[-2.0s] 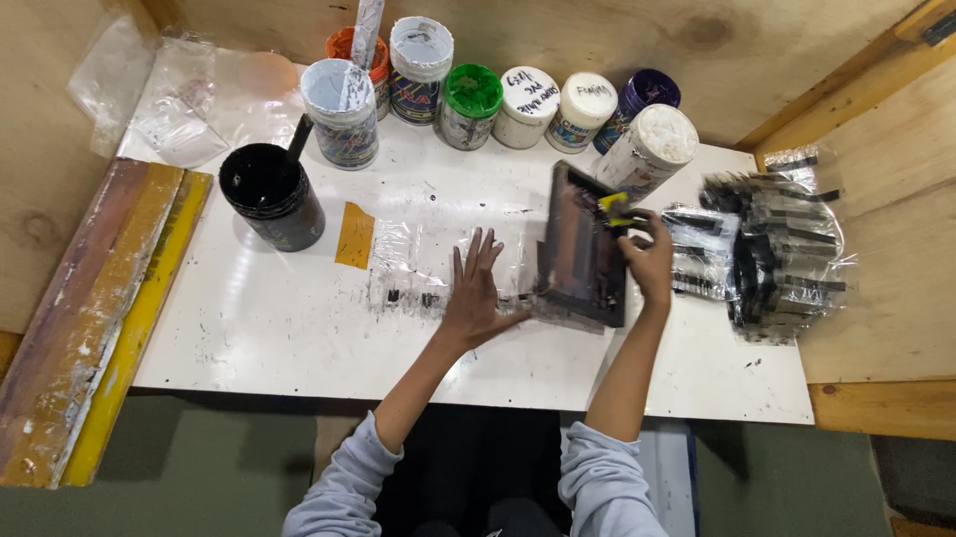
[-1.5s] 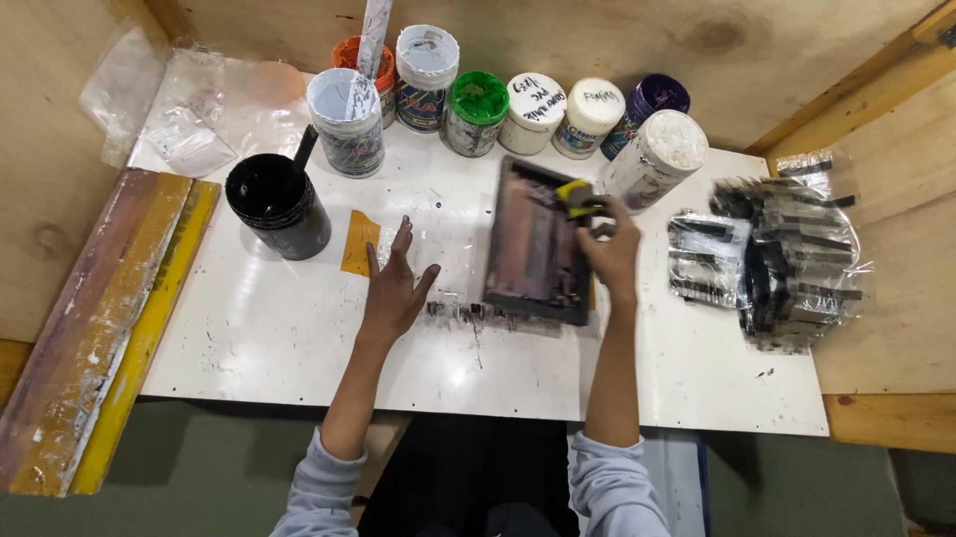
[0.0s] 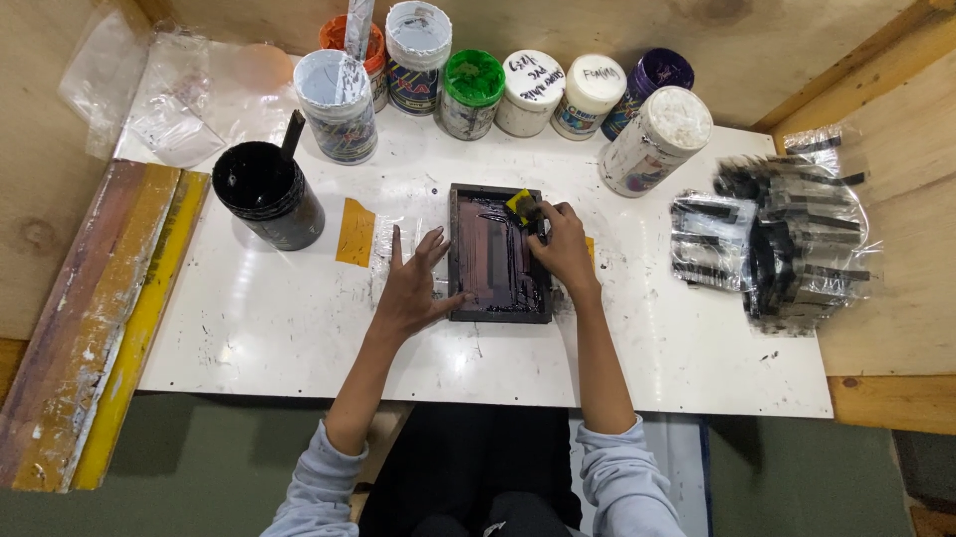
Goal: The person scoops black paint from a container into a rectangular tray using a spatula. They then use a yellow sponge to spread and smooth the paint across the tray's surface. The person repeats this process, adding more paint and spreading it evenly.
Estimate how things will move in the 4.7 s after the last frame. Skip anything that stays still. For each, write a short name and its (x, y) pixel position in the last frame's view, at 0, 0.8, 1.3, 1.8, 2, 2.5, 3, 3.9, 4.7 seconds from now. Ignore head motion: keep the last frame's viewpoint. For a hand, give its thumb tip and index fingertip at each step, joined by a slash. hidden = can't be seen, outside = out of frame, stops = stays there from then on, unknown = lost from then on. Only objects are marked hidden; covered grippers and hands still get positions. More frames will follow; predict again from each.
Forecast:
small yellow squeegee: (521, 206) (512, 210) (497, 211) (493, 242) (493, 267) (496, 295) (499, 290) (490, 265) (503, 201)
left hand: (475, 295)/(444, 236) (486, 329)/(462, 240) stops
right hand: (535, 238)/(534, 210) (525, 216)/(527, 210) (510, 223)/(511, 211) (513, 249)/(502, 240) (518, 274)/(504, 267) (521, 299)/(506, 291) (519, 291)/(512, 281) (504, 265)/(500, 256) (510, 209)/(518, 198)

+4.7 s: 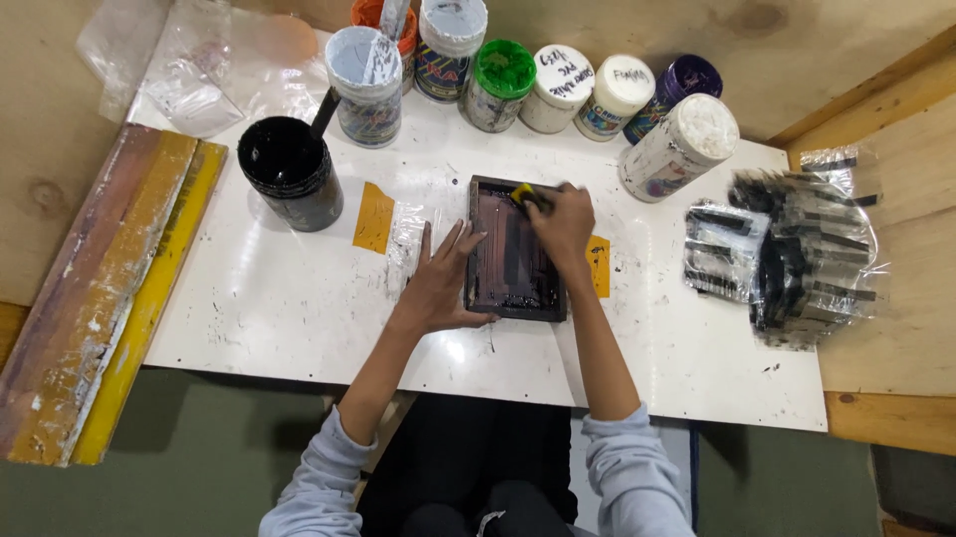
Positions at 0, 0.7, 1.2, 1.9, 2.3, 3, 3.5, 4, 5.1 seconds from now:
black rectangular screen-printing frame: (515, 249) (517, 248) (514, 249) (514, 235) (514, 229) (578, 200) (606, 188) (618, 185) (469, 238)
small yellow squeegee: (523, 195) (549, 216) (548, 224) (551, 212) (547, 206) (607, 194) (633, 191) (641, 190) (508, 211)
clear plastic sheet with black stripes: (453, 222) (453, 222) (453, 222) (453, 222) (453, 222) (468, 230) (471, 229) (496, 243) (557, 260)
left hand: (499, 319)/(489, 234) (500, 297)/(476, 232) (496, 300)/(474, 233) (498, 304)/(482, 233) (496, 300)/(482, 231) (477, 272)/(458, 214) (580, 315)/(585, 269) (610, 329)/(615, 287) (467, 308)/(417, 253)
right hand: (529, 204)/(538, 194) (553, 231)/(566, 210) (554, 250)/(553, 223) (557, 238)/(556, 209) (555, 240)/(550, 201) (598, 222)/(613, 189) (626, 219)/(644, 187) (636, 217)/(653, 185) (511, 246)/(511, 211)

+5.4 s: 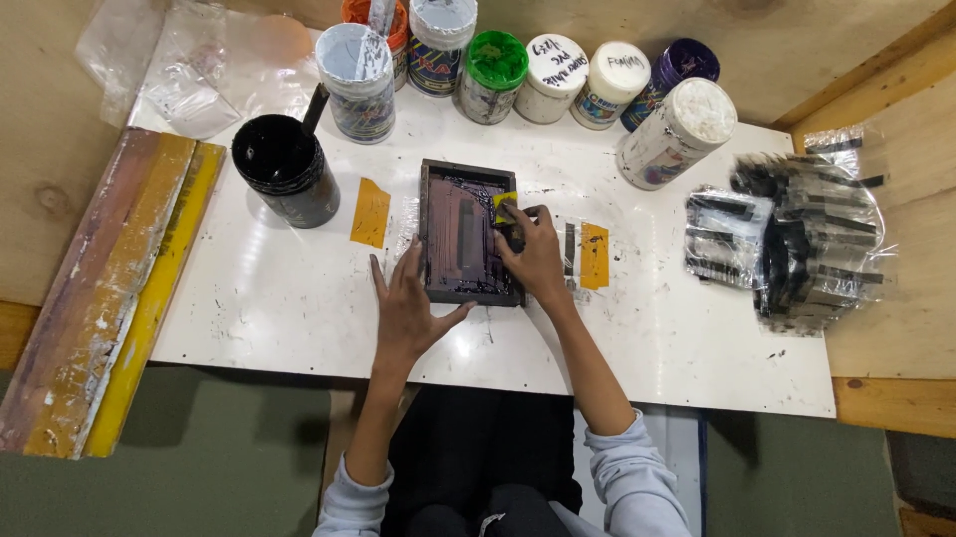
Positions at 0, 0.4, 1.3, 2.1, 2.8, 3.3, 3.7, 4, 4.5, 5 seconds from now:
black rectangular screen-printing frame: (471, 233) (471, 239) (460, 245) (463, 250) (470, 256) (470, 254) (470, 254) (469, 251) (469, 242) (472, 235)
small yellow squeegee: (505, 207) (503, 204) (471, 189) (463, 262) (466, 270) (467, 273) (464, 274) (462, 261) (462, 221) (469, 184)
left hand: (475, 304)/(422, 244) (480, 312)/(433, 248) (470, 307)/(430, 249) (469, 309)/(425, 254) (478, 315)/(428, 256) (475, 311)/(431, 254) (474, 309)/(431, 253) (474, 308)/(432, 253) (472, 302)/(435, 261) (477, 299)/(439, 260)
right hand: (501, 235)/(506, 210) (496, 209)/(516, 188) (484, 198)/(477, 189) (482, 268)/(469, 261) (478, 270)/(472, 264) (477, 272)/(475, 264) (476, 278)/(475, 265) (474, 266)/(472, 252) (471, 228)/(473, 212) (471, 191)/(477, 175)

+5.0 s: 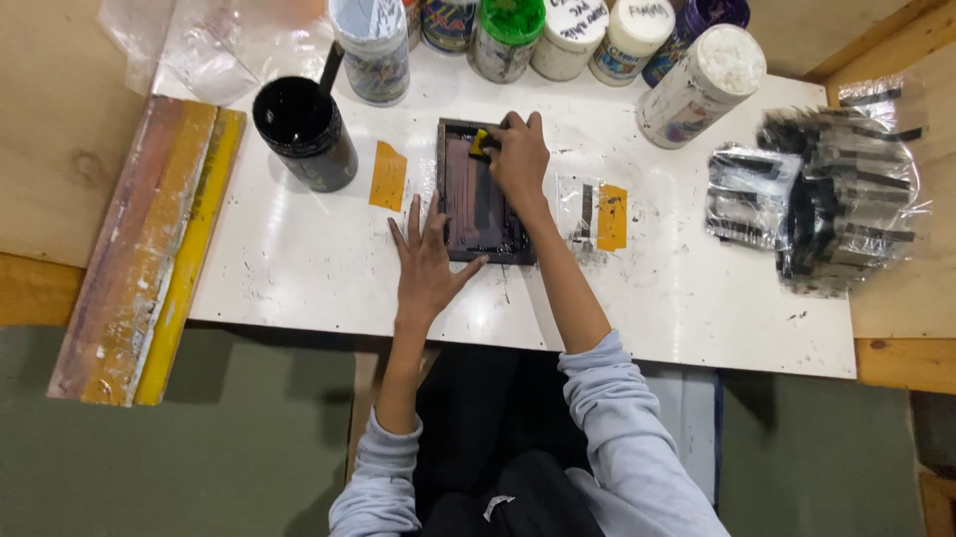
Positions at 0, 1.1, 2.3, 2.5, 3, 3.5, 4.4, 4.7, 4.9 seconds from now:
black rectangular screen-printing frame: (485, 192) (482, 188) (475, 187) (446, 185) (433, 198) (414, 195) (422, 197) (417, 194) (413, 192)
small yellow squeegee: (482, 143) (542, 144) (532, 151) (529, 151) (513, 141) (571, 135) (428, 256) stops
clear plastic sheet with black stripes: (571, 207) (571, 207) (571, 207) (571, 207) (571, 207) (571, 207) (571, 207) (571, 207) (518, 197)
left hand: (491, 257)/(453, 218) (474, 253)/(443, 233) (469, 254)/(434, 230) (448, 259)/(408, 241) (429, 272)/(390, 254) (409, 269)/(373, 257) stops
right hand: (485, 150)/(490, 133) (547, 147)/(552, 143) (541, 155)/(544, 147) (538, 156)/(542, 146) (523, 146)/(528, 140) (582, 143)/(585, 134) (446, 243)/(436, 228) (608, 163)/(605, 145) (595, 181)/(596, 162)

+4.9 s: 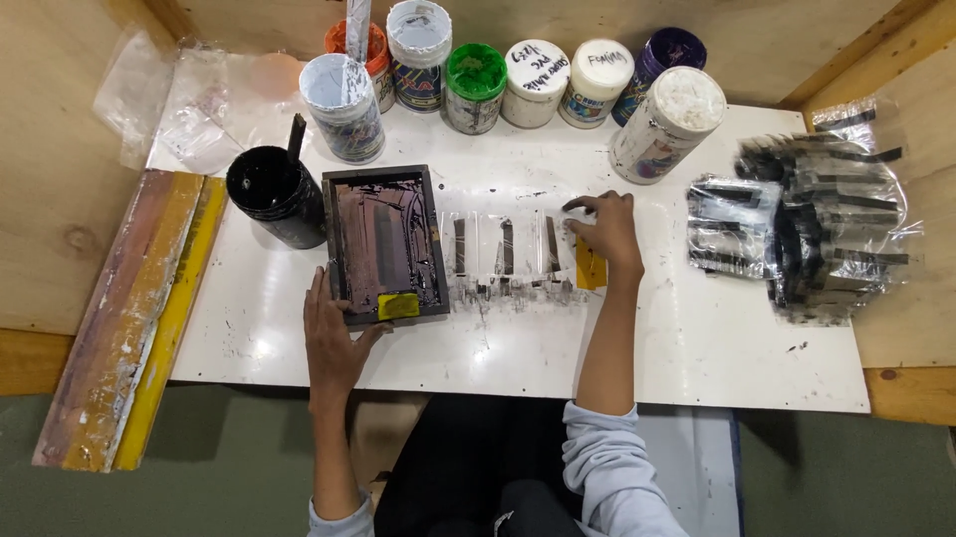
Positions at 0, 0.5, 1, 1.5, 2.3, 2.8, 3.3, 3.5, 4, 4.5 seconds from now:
black rectangular screen-printing frame: (385, 246) (375, 283) (405, 257) (446, 226) (446, 230) stops
small yellow squeegee: (397, 306) (379, 351) (413, 322) (455, 280) (454, 274) (510, 189) (496, 195) (495, 196) (465, 204) (441, 192)
clear plastic sheet with black stripes: (485, 246) (497, 245) (521, 242) stops
left hand: (389, 323)/(350, 310) (369, 366)/(333, 349) (405, 341)/(366, 323) (441, 293)/(408, 274) (444, 295)/(411, 277) (441, 297)/(406, 274) (443, 296)/(410, 275) (444, 298)/(411, 279) (448, 300)/(414, 280) (448, 296)/(405, 250)
right hand: (570, 222)/(569, 204) (585, 223)/(586, 213) (618, 213)/(623, 183) (507, 225)/(506, 209) (458, 285)/(459, 261) (518, 186)/(521, 185) (503, 190)/(500, 188) (502, 190)/(501, 188) (477, 211)/(476, 202) (453, 196)/(449, 191)

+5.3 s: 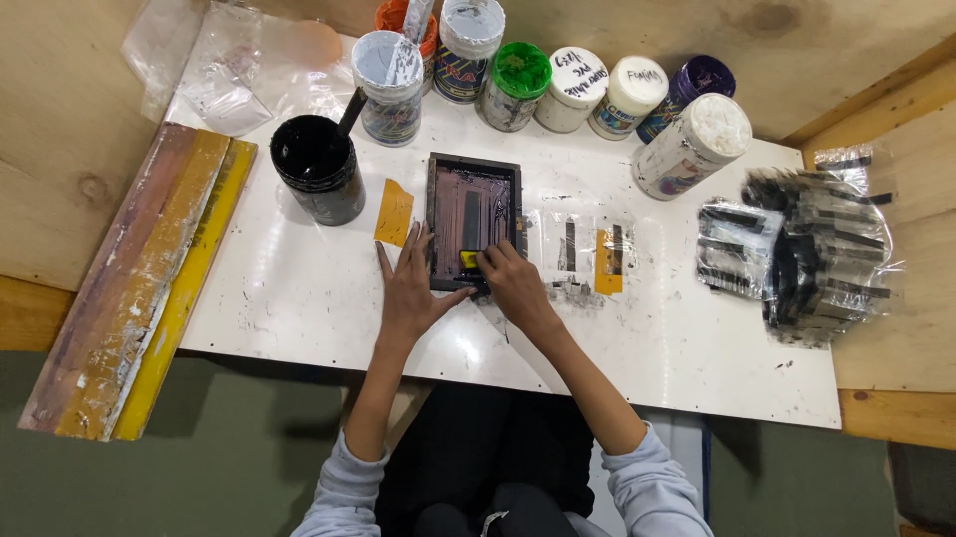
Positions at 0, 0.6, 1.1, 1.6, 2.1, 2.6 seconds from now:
small yellow squeegee: (469, 260) (474, 271) (467, 258) (469, 212) (475, 177) (488, 162)
left hand: (475, 287)/(434, 235) (473, 288)/(433, 233) (472, 287)/(436, 238) (473, 285)/(441, 249) stops
right hand: (491, 263)/(479, 259) (491, 275)/(484, 264) (479, 256)/(476, 247) (475, 212)/(478, 202) (482, 179)/(484, 170) (496, 167)/(500, 157)

